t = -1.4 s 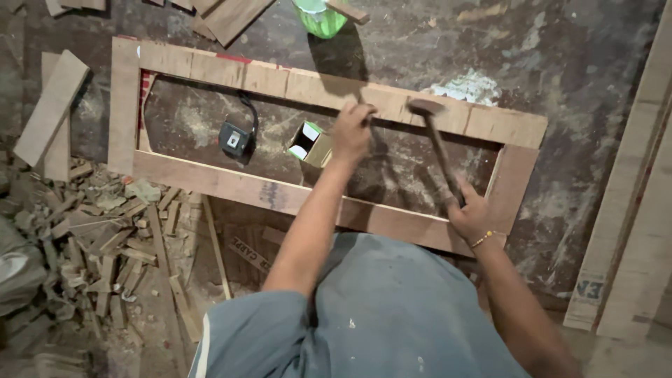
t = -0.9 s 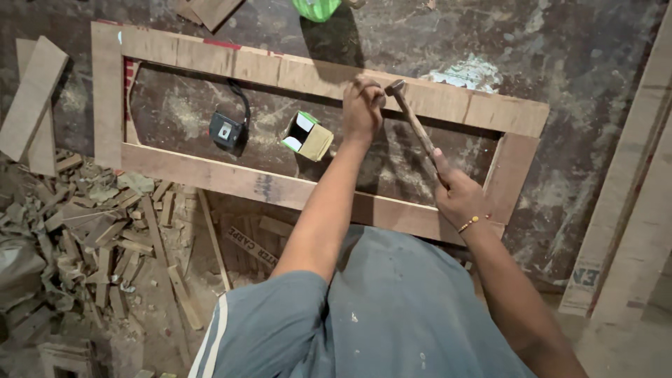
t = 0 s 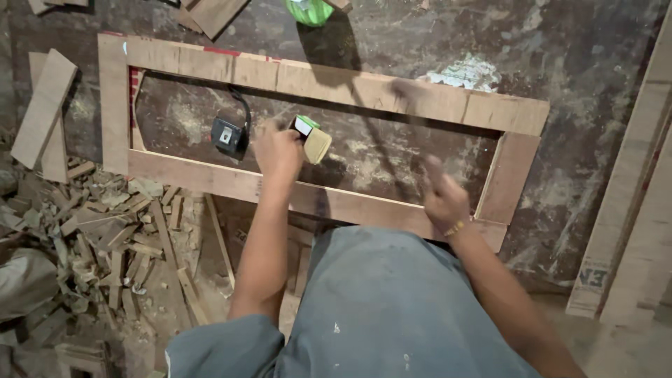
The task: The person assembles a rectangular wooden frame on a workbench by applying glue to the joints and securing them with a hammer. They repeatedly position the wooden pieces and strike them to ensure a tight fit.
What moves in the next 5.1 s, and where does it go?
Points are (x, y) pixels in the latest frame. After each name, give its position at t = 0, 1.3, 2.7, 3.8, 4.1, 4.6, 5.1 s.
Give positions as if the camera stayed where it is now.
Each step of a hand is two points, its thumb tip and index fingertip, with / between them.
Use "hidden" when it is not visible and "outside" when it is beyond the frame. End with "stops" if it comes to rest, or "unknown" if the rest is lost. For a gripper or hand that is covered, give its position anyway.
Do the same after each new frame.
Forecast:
wooden-handled hammer: (418, 136) (399, 136) (470, 132) (509, 141) (521, 151) (479, 154) (510, 150)
left hand: (295, 137)/(294, 133) (264, 204)/(259, 200) (292, 162)/(288, 158) (446, 98)/(449, 83) (329, 131)/(324, 121) (319, 147)/(318, 143) (342, 156)/(342, 156)
right hand: (429, 177)/(433, 155) (424, 181)/(415, 153) (459, 203)/(463, 199) (495, 191)/(504, 193) (494, 194)/(501, 192) (486, 201)/(494, 204) (492, 202)/(496, 205)

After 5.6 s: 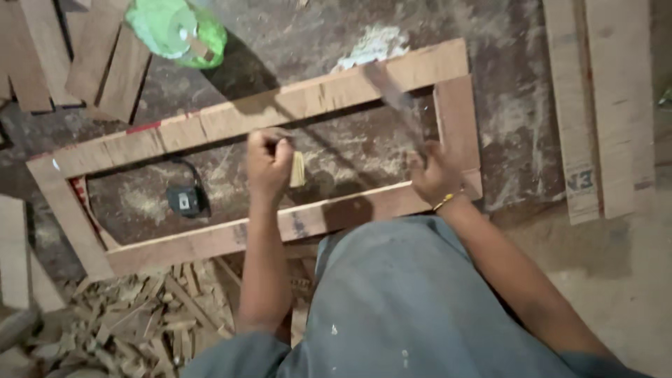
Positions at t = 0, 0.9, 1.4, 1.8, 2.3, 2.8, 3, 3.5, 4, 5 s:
wooden-handled hammer: (403, 111) (445, 93) (443, 100) (439, 89) (490, 94) (442, 98) (439, 101) (455, 108) (446, 104) (497, 121)
left hand: (284, 137)/(280, 139) (412, 65)/(412, 57) (339, 123)/(331, 108) (276, 174)/(273, 171) (270, 170)/(265, 166) (263, 167)/(261, 167) (274, 143)/(271, 139) (405, 74)/(406, 66) (410, 70)/(414, 66) (383, 48)/(385, 46)
right hand: (413, 153)/(425, 142) (457, 151)/(461, 120) (457, 155)/(464, 128) (447, 149)/(456, 121) (457, 152)/(471, 128) (448, 152)/(456, 122) (449, 156)/(455, 129) (458, 162)/(470, 135) (455, 160)/(462, 132) (464, 164)/(481, 146)

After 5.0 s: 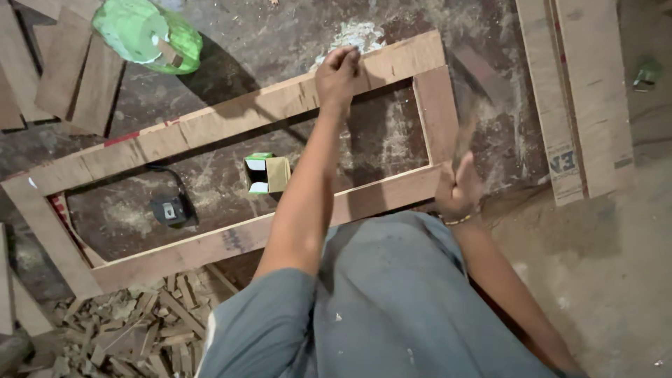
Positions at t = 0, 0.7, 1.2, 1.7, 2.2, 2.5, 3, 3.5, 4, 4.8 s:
wooden-handled hammer: (469, 118) (409, 106) (376, 110) (370, 110) (407, 125) (390, 107) (380, 168) (411, 236) (395, 265) (382, 227)
small green cardboard nail box: (267, 173) (267, 173) (267, 173) (267, 173) (267, 173) (267, 173) (238, 186) (240, 177) (247, 199) (247, 199)
left hand: (355, 54)/(357, 51) (334, 93)/(331, 89) (339, 86)/(339, 82) (292, 132)/(285, 115) (250, 173)/(249, 172) (244, 170)/(246, 173) (220, 191)/(223, 186) (224, 191)/(217, 189) (228, 238)/(221, 227) (282, 208)/(289, 196)
right hand: (442, 162)/(456, 144) (423, 160)/(427, 133) (403, 161)/(399, 136) (402, 163)/(398, 141) (403, 168)/(404, 152) (405, 170)/(404, 154) (404, 214)/(404, 190) (409, 275)/(422, 252) (391, 308)/(406, 288) (379, 266)/(394, 244)

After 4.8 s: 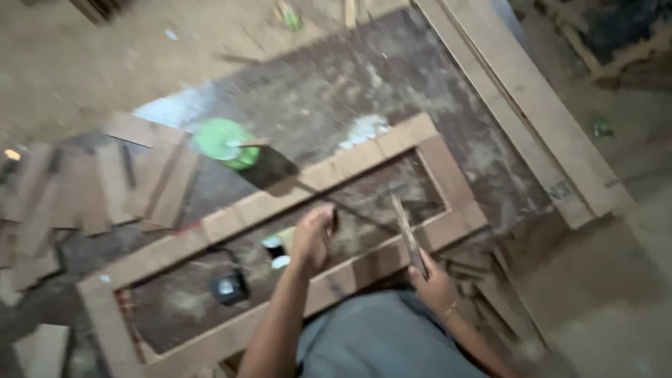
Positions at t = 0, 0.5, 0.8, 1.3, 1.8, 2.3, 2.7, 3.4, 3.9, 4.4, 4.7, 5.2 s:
wooden-handled hammer: (407, 233) (480, 154) (459, 124) (449, 125) (467, 108) (452, 124) (447, 130) (231, 231) (189, 232) (210, 214) (224, 202) (217, 202)
left hand: (328, 215)/(331, 208) (429, 123)/(429, 118) (423, 118)/(425, 115) (404, 124)/(404, 112) (388, 179)/(388, 174) (383, 205)/(381, 201) (322, 239)/(320, 232) (175, 237)/(171, 234) (176, 237)/(174, 235) (204, 247)/(177, 229) stops
right hand: (412, 267)/(420, 247) (488, 188)/(492, 173) (479, 156)/(477, 131) (470, 155)/(468, 131) (475, 147)/(477, 122) (464, 155)/(469, 139) (456, 172)/(465, 154) (266, 245)/(249, 228) (229, 238)/(202, 230) (241, 226)/(226, 212) (252, 212)/(242, 196) (243, 206)/(232, 193)

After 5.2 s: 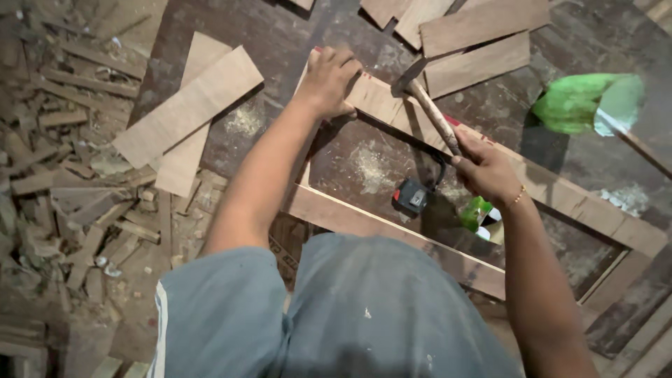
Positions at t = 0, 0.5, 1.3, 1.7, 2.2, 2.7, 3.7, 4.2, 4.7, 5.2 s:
wooden-handled hammer: (433, 113) (385, 117) (378, 110) (392, 110) (422, 148) (509, 214) (585, 304) (578, 309) (496, 246) (434, 192)
left hand: (352, 113)/(359, 67) (346, 113)/(352, 70) (344, 108)/(349, 71) (343, 110)/(348, 62) (340, 83)/(338, 34) (407, 135)/(406, 123) (491, 235)/(490, 229) (505, 239)/(506, 232) (406, 173)/(409, 160) (383, 118)/(386, 111)
right hand: (455, 160)/(456, 128) (413, 179)/(406, 144) (410, 176)/(405, 142) (411, 178)/(412, 147) (405, 177)/(401, 141) (483, 258)/(504, 244) (539, 335)/(550, 320) (529, 334)/(539, 320) (459, 282)/(466, 267) (417, 242)/(439, 225)

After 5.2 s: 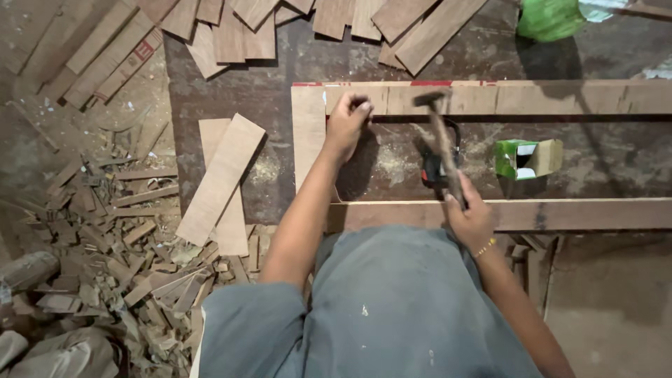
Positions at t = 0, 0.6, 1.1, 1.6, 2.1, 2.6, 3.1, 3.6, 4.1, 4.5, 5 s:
wooden-handled hammer: (443, 145) (415, 122) (425, 118) (442, 127) (420, 112) (443, 137) (469, 142) (465, 129) (505, 123) (509, 132) (460, 130)
left hand: (367, 105)/(367, 98) (380, 93)/(380, 88) (378, 94)/(379, 86) (360, 90)/(371, 71) (372, 82)/(368, 79) (365, 82)/(364, 71) (430, 93)/(431, 89) (439, 94)/(441, 89) (416, 78)/(418, 67) (352, 54)/(352, 49) (354, 56)/(350, 48)
right hand: (449, 197)/(462, 172) (433, 174)/(433, 144) (441, 171)/(444, 143) (441, 175)/(452, 150) (435, 174)/(441, 147) (435, 176)/(443, 156) (461, 193)/(482, 168) (464, 184)/(476, 156) (480, 180)/(504, 157) (469, 182)/(494, 163) (457, 182)/(468, 171)

